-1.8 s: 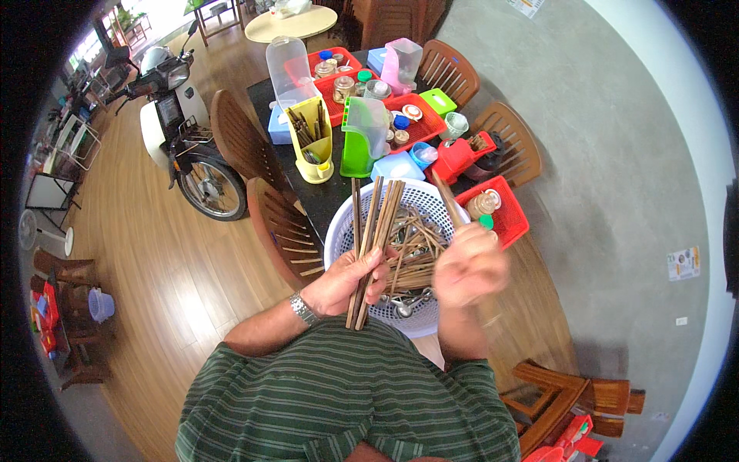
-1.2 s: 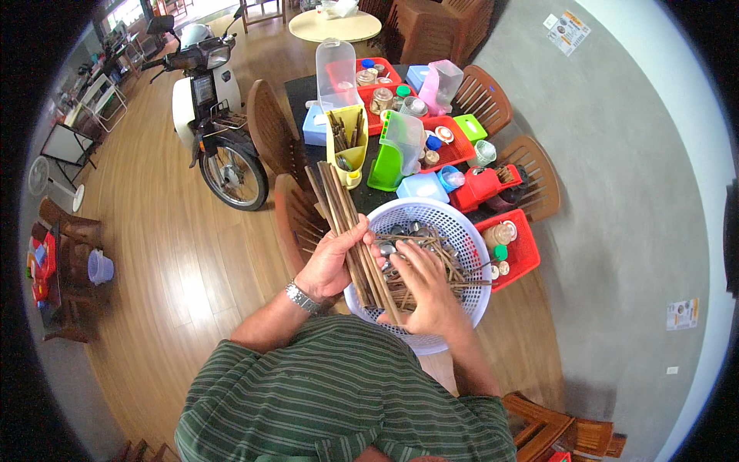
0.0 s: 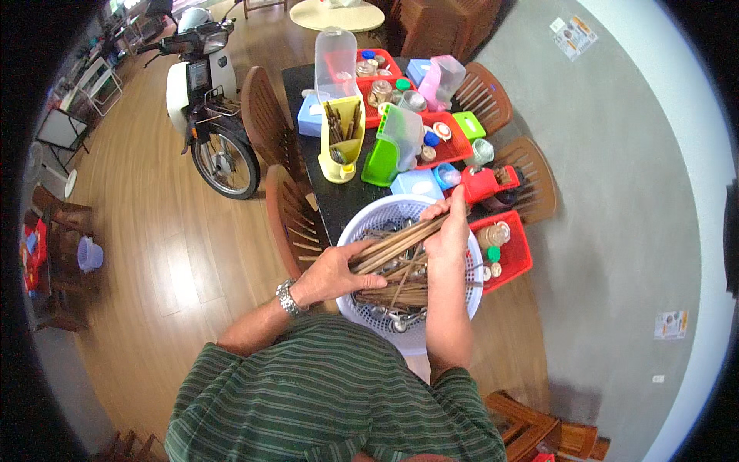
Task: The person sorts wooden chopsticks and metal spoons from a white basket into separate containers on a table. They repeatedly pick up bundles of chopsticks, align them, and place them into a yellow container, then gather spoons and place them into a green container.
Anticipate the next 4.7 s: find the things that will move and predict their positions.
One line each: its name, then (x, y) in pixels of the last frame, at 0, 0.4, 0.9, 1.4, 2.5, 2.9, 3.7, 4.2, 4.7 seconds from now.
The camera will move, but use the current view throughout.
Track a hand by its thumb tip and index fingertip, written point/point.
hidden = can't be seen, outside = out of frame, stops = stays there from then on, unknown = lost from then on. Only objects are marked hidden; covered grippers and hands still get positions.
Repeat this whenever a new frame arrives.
bundle of wooden chopsticks: (398, 243) (350, 196) (350, 88) (342, 114) (347, 124) stops
left hand: (381, 282)/(375, 246) (336, 260)/(349, 258) (343, 149)/(310, 111) (345, 145)/(339, 120) (342, 148)/(339, 119) (345, 148)/(345, 117) (350, 157)/(333, 122) (274, 207)/(268, 186) (300, 264)/(284, 241)
right hand: (462, 186)/(450, 205) (406, 141)/(395, 158) (389, 66)/(381, 82) (352, 113)/(361, 111) (344, 141)/(353, 139) (347, 142)/(357, 144) (352, 179)/(359, 181) (472, 240)/(468, 239) (434, 303)/(434, 304)

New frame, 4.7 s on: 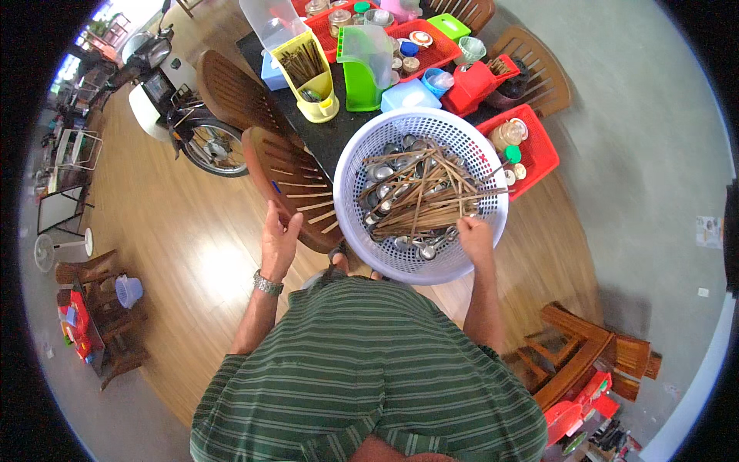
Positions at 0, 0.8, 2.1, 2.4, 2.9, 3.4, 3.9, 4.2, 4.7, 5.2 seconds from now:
bunch of metal spoons: hidden hidden hidden hidden hidden hidden (415, 172) (420, 151) (413, 170) (390, 181)
left hand: (300, 217)/(280, 199) (325, 242)/(295, 207) (410, 225)/(409, 189) (413, 238)/(409, 207) (412, 228)/(405, 215) (405, 219)/(406, 210) (403, 227)/(406, 205) (402, 229)/(405, 207) (390, 163)/(360, 130) (398, 153)/(403, 161)
right hand: (459, 220)/(459, 222) (438, 171)/(436, 169) (436, 214)/(436, 212) (413, 170)/(411, 156) (406, 178)/(398, 154) (412, 179)/(402, 162) (417, 176)/(411, 167) (409, 137)/(411, 131) (413, 139)/(417, 137) (402, 131)/(398, 131)

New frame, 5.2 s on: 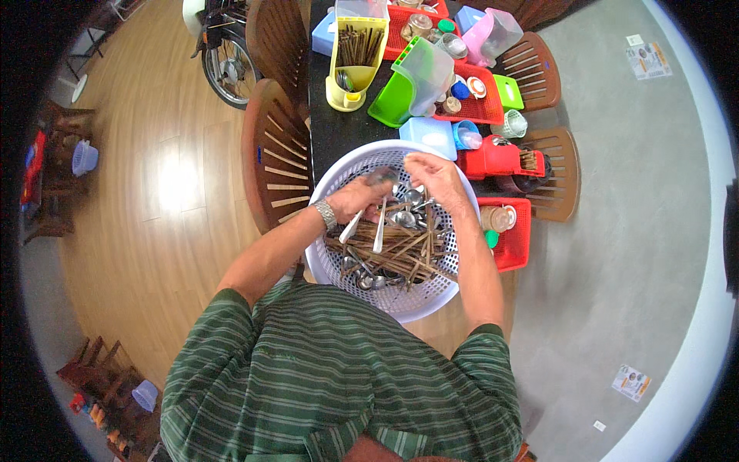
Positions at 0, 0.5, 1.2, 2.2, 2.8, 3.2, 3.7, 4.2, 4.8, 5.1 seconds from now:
bunch of metal spoons: (369, 206) (330, 207) (347, 213) (320, 206) (345, 220) (337, 217) (340, 206) (323, 221) (322, 219) (322, 209)
left hand: (392, 184)/(392, 193) (355, 188)/(351, 196) (371, 199)/(364, 215) (340, 193)/(338, 207) (376, 220)/(373, 221) (358, 200)/(350, 214) (361, 200)/(360, 198) (340, 200)/(336, 217) (336, 202)/(333, 213) (340, 193)/(339, 204)
right hand: (409, 167)/(405, 164) (412, 197)/(413, 193) (394, 171)/(397, 167) (412, 174)/(416, 169) (366, 208)/(369, 205) (425, 190)/(429, 189) (393, 178)/(390, 172) (397, 222)/(389, 203) (425, 187)/(426, 181) (434, 192)/(433, 182)

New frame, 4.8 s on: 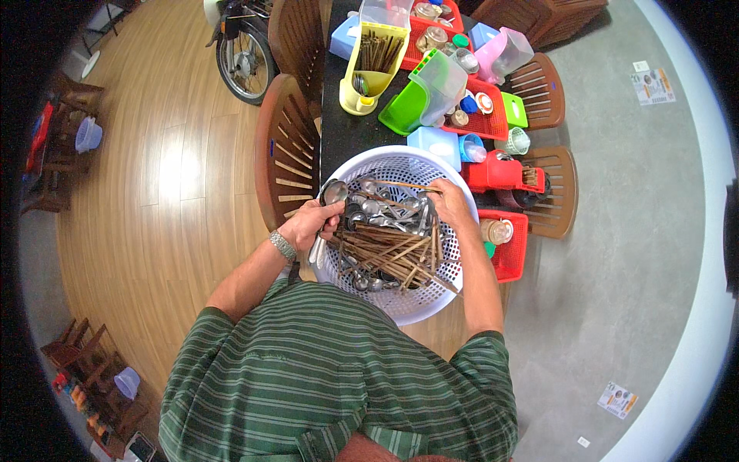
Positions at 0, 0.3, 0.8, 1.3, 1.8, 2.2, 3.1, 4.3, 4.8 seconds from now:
bunch of metal spoons: (327, 217) (329, 207) (374, 234) (372, 232) (366, 245) (339, 234) (342, 238) (312, 228) (311, 230)
single wooden chopstick: (404, 185) (402, 180) (363, 176) (380, 178) (373, 193) (384, 249) hidden hidden hidden
left hand: (342, 202)/(338, 212) (348, 192)/(346, 203) (400, 227)/(399, 228) (390, 236)/(386, 229) (385, 244)/(376, 251) (360, 220)/(355, 228) (368, 233)/(365, 236) (326, 214)/(315, 226) (325, 215)/(320, 224)
right hand: (428, 195)/(429, 189) (437, 200)/(436, 191) (398, 212)/(395, 207) (395, 216)/(396, 216) (404, 222)/(396, 231) (413, 251)/(415, 254) (405, 179)/(393, 191) (378, 219)/(373, 197) (385, 206)/(383, 192)

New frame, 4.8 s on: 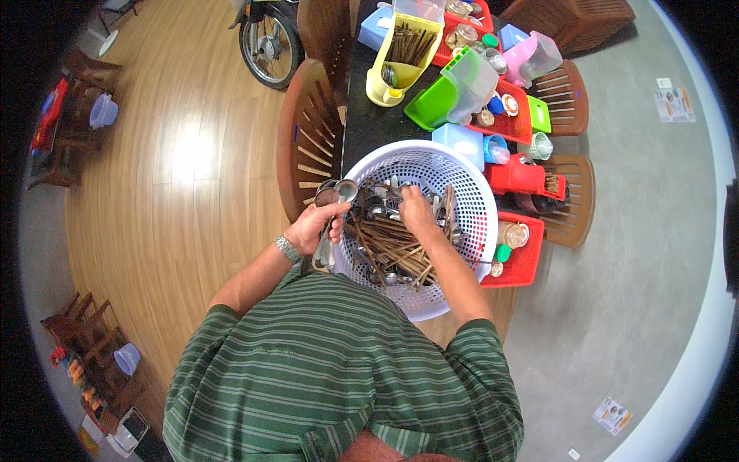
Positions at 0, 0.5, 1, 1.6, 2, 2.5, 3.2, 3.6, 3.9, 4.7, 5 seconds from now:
bunch of metal spoons: (330, 219) (330, 218) (330, 218) (330, 218) (330, 218) (329, 218) (329, 217) (346, 198) (379, 173) (394, 216) (380, 217)
left hand: (346, 204)/(340, 214) (346, 205)/(335, 217) (346, 205)/(334, 217) (346, 206)/(333, 219) (347, 206)/(334, 217) (346, 206)/(333, 217) (348, 205)/(332, 218) (364, 188)/(354, 200) (406, 170)/(398, 173) (414, 220)/(411, 211) (399, 204)/(394, 211)
right hand: (405, 200)/(403, 186) (365, 210)/(367, 195) (369, 215)/(372, 196) (368, 216)/(372, 186) (375, 217)/(374, 192) (378, 219)/(372, 210) (412, 192)/(405, 184) (443, 173)/(440, 159) (442, 183)/(440, 173) (416, 206)/(425, 186) (443, 206)/(448, 199)

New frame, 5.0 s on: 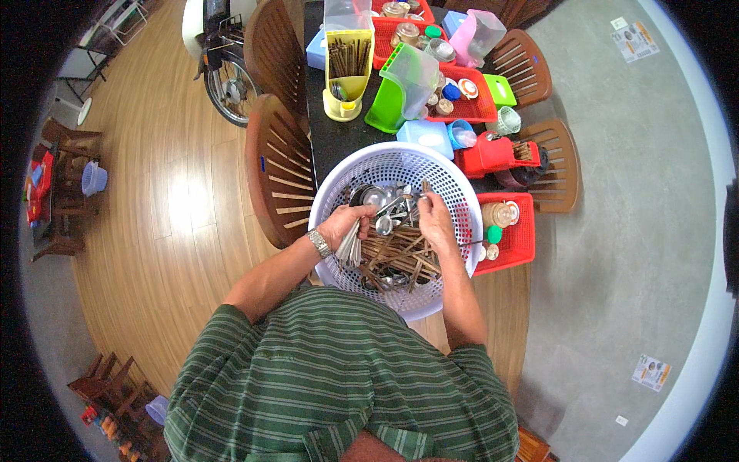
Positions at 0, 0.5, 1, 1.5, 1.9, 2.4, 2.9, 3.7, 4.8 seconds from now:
bunch of metal spoons: (360, 225) (368, 232) (363, 246) (363, 246) (371, 244) (384, 192) (386, 121) (373, 70) (373, 85)
left hand: (375, 209)/(372, 217) (373, 212)/(387, 220) (380, 247)/(378, 245) (388, 255)/(369, 255) (391, 258)/(379, 261) (371, 228)/(365, 223) (313, 181)/(300, 154) (294, 205)/(291, 191) (294, 152)/(287, 139)
right hand: (420, 202)/(425, 194) (391, 198)/(387, 193) (395, 188)/(379, 178) (397, 207)/(385, 180) (383, 218)/(378, 188) (380, 175)/(393, 154) (394, 102)/(416, 89) (362, 66)/(381, 55) (361, 80)/(382, 73)

